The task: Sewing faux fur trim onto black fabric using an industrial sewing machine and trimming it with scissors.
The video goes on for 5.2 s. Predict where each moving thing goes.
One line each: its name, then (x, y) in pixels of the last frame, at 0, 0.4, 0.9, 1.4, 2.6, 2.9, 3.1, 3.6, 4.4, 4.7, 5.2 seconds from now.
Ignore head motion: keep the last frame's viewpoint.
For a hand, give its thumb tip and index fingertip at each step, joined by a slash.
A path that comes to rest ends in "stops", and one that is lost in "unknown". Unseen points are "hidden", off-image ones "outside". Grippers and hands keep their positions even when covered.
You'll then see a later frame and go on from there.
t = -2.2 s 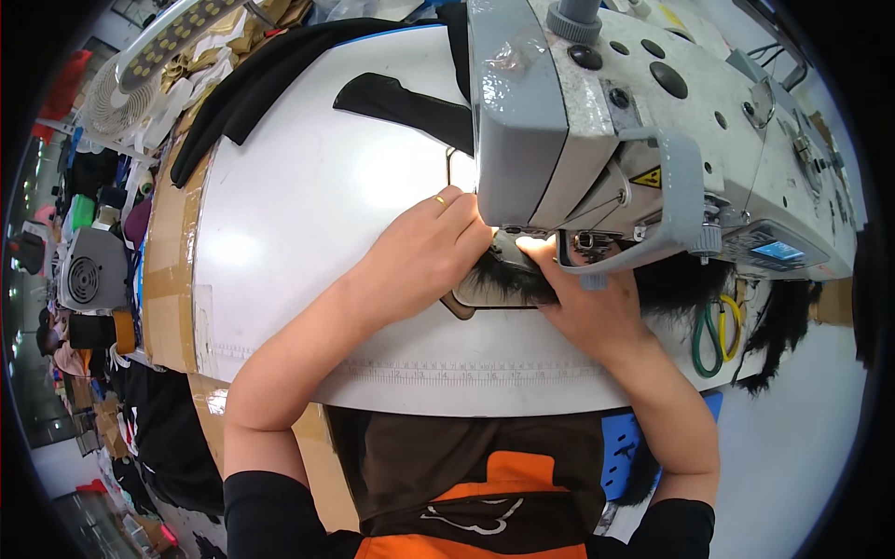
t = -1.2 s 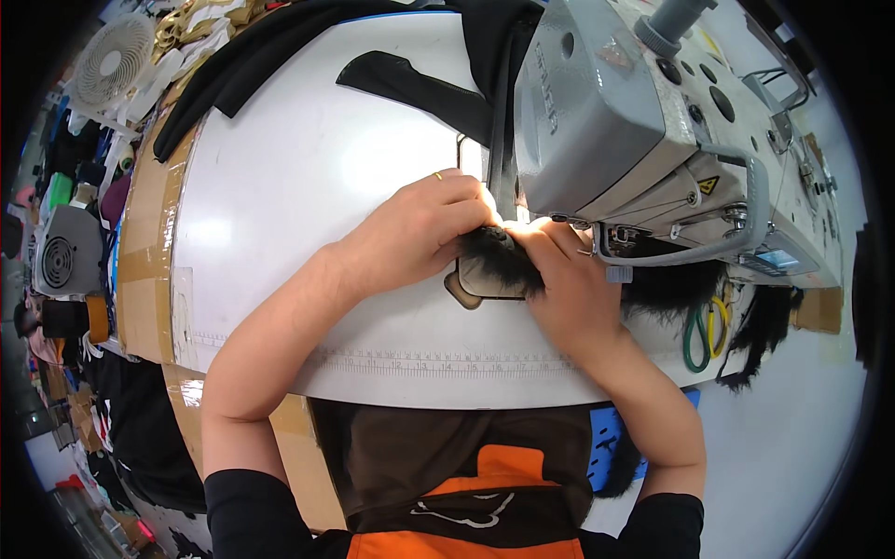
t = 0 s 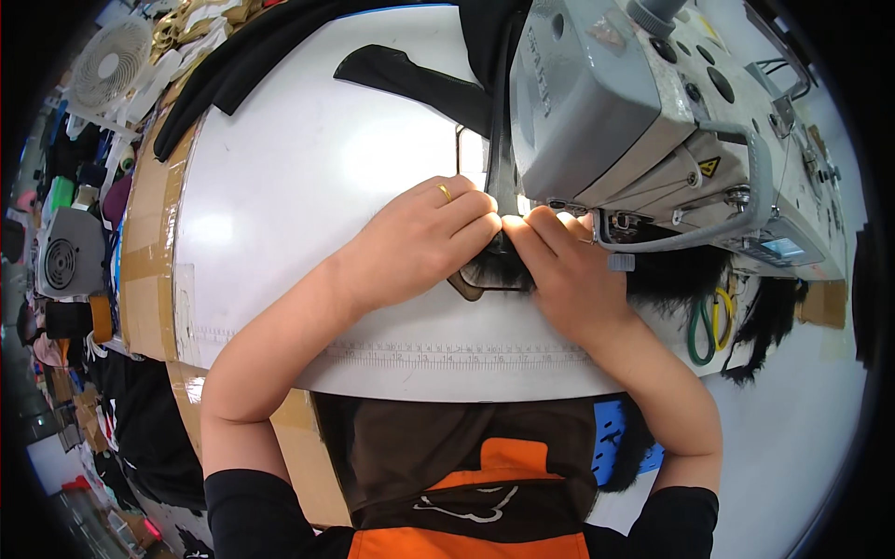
black garment with faux fur trim: (491, 53) (490, 56) (487, 56) (523, 274) (524, 254) (520, 257) (522, 265) (528, 261) stops
left hand: (470, 246)/(491, 224) (470, 249)/(482, 230) (453, 269)/(490, 233) (477, 268)/(508, 236) (498, 247)/(501, 227) (494, 251)/(502, 231) (495, 260)/(502, 238) (495, 256)/(497, 241) (473, 255)/(480, 244) (491, 250)/(491, 236) (496, 250)/(496, 237)
right hand: (545, 255)/(517, 222) (553, 282)/(511, 233) (521, 292)/(506, 242) (563, 286)/(533, 237) (572, 264)/(537, 220) (571, 266)/(538, 231) (570, 265)/(535, 232) (585, 267)/(547, 231) (556, 255)/(526, 224) (567, 252)/(535, 227) (577, 247)/(541, 226)

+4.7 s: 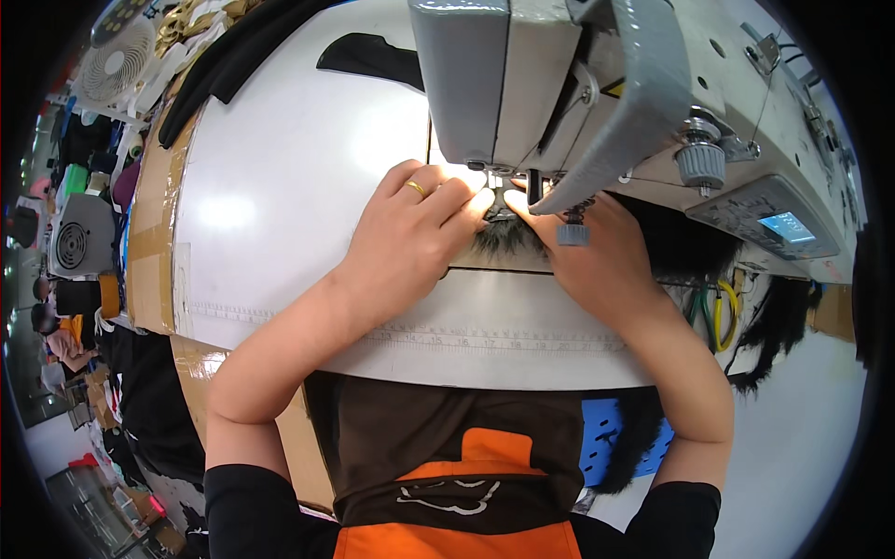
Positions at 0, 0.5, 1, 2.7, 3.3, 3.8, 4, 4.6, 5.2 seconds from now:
black garment with faux fur trim: (503, 235) (506, 236) (508, 236) (509, 216) (478, 47) (478, 76) (480, 66) (475, 55) (367, 71)
left hand: (467, 230)/(465, 215) (472, 230)/(470, 216) (475, 224)/(479, 210) (449, 217)/(463, 206) (466, 219)/(477, 205) (442, 214)/(456, 198) (449, 203)/(461, 189) (450, 201)/(457, 190) (203, 143)/(208, 135)
right hand: (553, 235)/(518, 207) (565, 231)/(527, 207) (549, 228)/(528, 207) (574, 229)/(529, 192) (566, 240)/(529, 205) (543, 252)/(505, 219) (546, 247)/(505, 218) (571, 264)/(530, 220) (635, 196)/(637, 186)

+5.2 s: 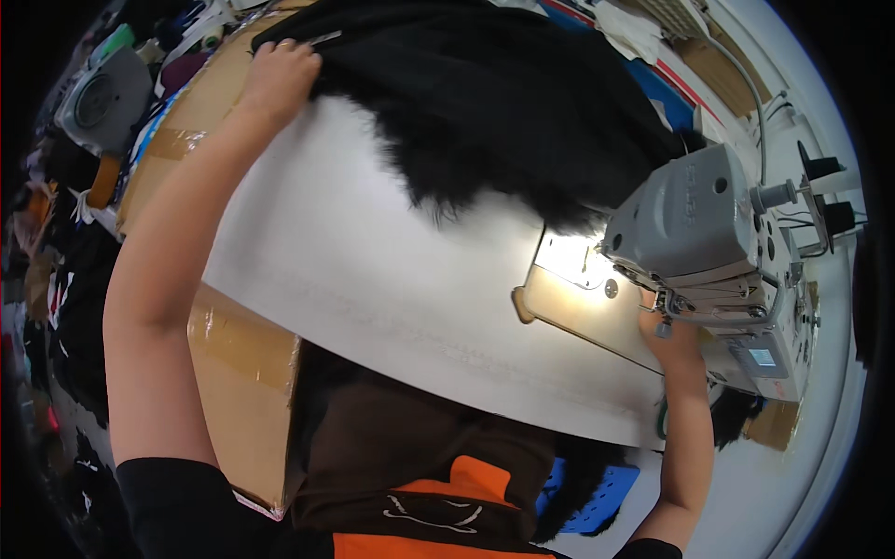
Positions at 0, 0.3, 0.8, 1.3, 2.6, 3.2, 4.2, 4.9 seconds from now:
black garment with faux fur trim: (482, 101) (407, 104) (403, 88) (340, 121) (424, 202) (431, 151) (450, 149) (411, 102)
left hand: (296, 74)/(303, 70) (200, 104)/(204, 93) (381, 174)/(414, 148) (242, 224)/(261, 199) (503, 296)/(541, 265) (550, 242)/(563, 211) (518, 295)/(539, 232) (437, 193)/(437, 174)
right hand: (647, 300)/(649, 293) (642, 298)/(641, 283) (629, 304)/(625, 283) (442, 311)/(415, 279) (547, 405)/(560, 386) (569, 345)/(559, 309) (550, 349)/(568, 312) (554, 346)/(570, 311)

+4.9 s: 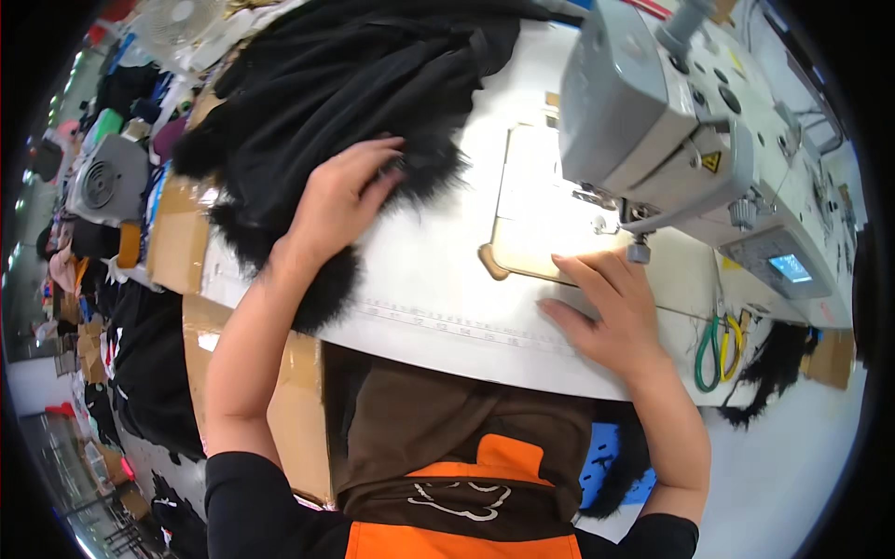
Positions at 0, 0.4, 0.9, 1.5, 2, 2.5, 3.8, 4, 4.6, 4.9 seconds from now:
black garment with faux fur trim: (350, 105) (257, 127) (141, 318) (112, 315) (77, 211) (69, 143) (300, 47) (312, 74) (262, 112) (285, 109)
left hand: (400, 177)/(396, 159) (311, 165)/(317, 161) (308, 400)/(295, 393) (274, 290)/(255, 234) (64, 103)/(95, 71) unknown
right hand: (558, 304)/(562, 263) (566, 293)/(569, 259) (494, 284)/(488, 236) (251, 164)/(283, 138) (276, 293)/(263, 215) (296, 176)/(297, 162) (425, 319)/(436, 319) (443, 315)/(454, 293) (535, 338)/(546, 310) (551, 369)/(561, 352)

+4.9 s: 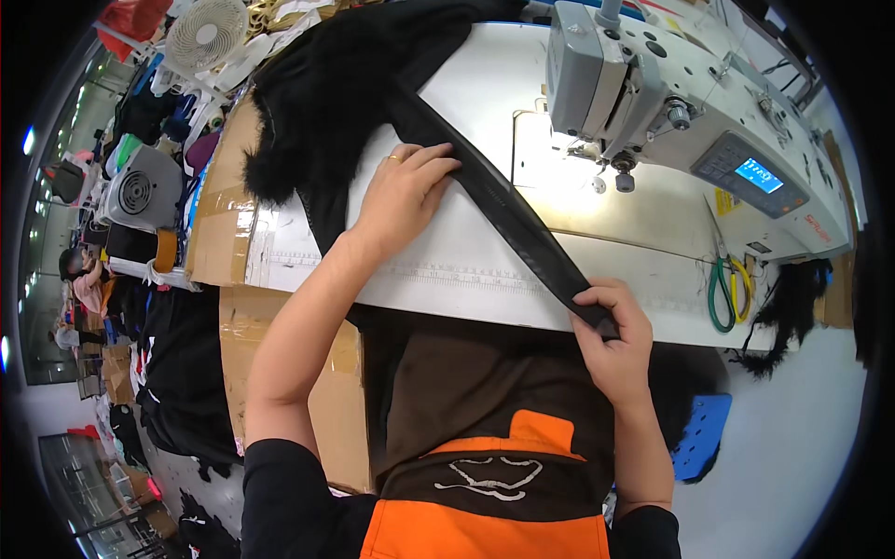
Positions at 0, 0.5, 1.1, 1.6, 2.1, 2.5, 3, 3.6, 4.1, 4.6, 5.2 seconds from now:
black garment with faux fur trim: (350, 98) (340, 84) (362, 93) (394, 74) (357, 97) stops
black faux fur strip: (792, 303) (792, 303) (792, 303) (792, 303) (792, 303) (791, 279) (835, 278) (743, 388) (653, 412) (655, 423) (683, 410)
left hand: (443, 180)/(452, 164) (422, 118)/(416, 120) (499, 256)/(531, 234) (508, 214)/(501, 206) (411, 174)/(422, 144) (446, 204)/(458, 179) (481, 211)/(496, 190) (713, 386)/(707, 388) (704, 372)/(696, 385) (668, 408)/(658, 418) (644, 434)/(630, 443)
right hand: (573, 320)/(579, 301) (567, 284)/(574, 268) (596, 273)/(579, 248) (502, 345)/(475, 336) (788, 312)/(794, 307) (771, 281)/(792, 284) (854, 256)/(851, 254) (710, 416)/(692, 419) (608, 446)/(611, 424) (702, 399)/(669, 384) (660, 402)/(661, 390)

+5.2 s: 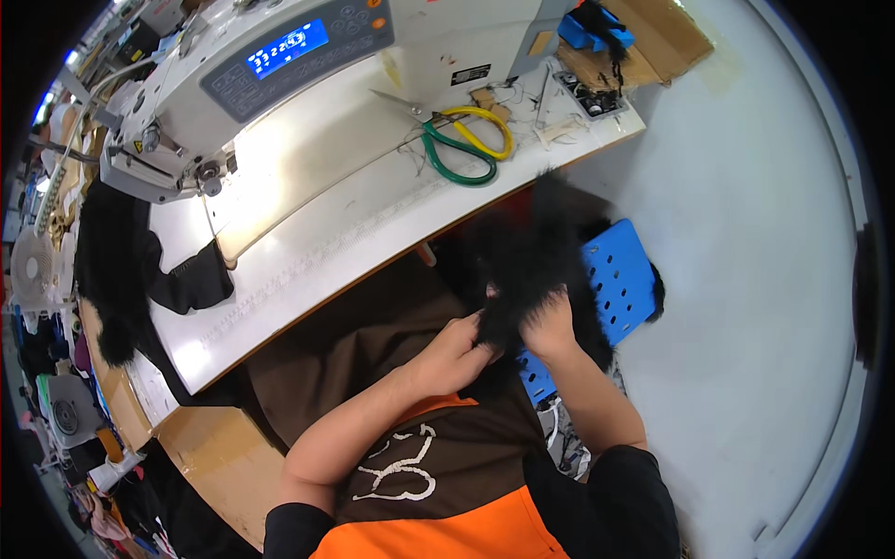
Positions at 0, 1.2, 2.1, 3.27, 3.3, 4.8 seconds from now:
black faux fur strip: (524, 279) (453, 282) (415, 281) (441, 280) (442, 280) (450, 284)
left hand: (498, 331)/(492, 348) (421, 268)/(441, 247) (371, 226)/(397, 222) (429, 286)/(455, 275) (429, 286)/(456, 277) (448, 302)/(463, 290)
right hand: (499, 289)/(492, 278) (475, 302)/(463, 274) (433, 334)/(431, 322) (452, 280)/(456, 248) (452, 284)/(453, 253) (465, 276)/(459, 259)

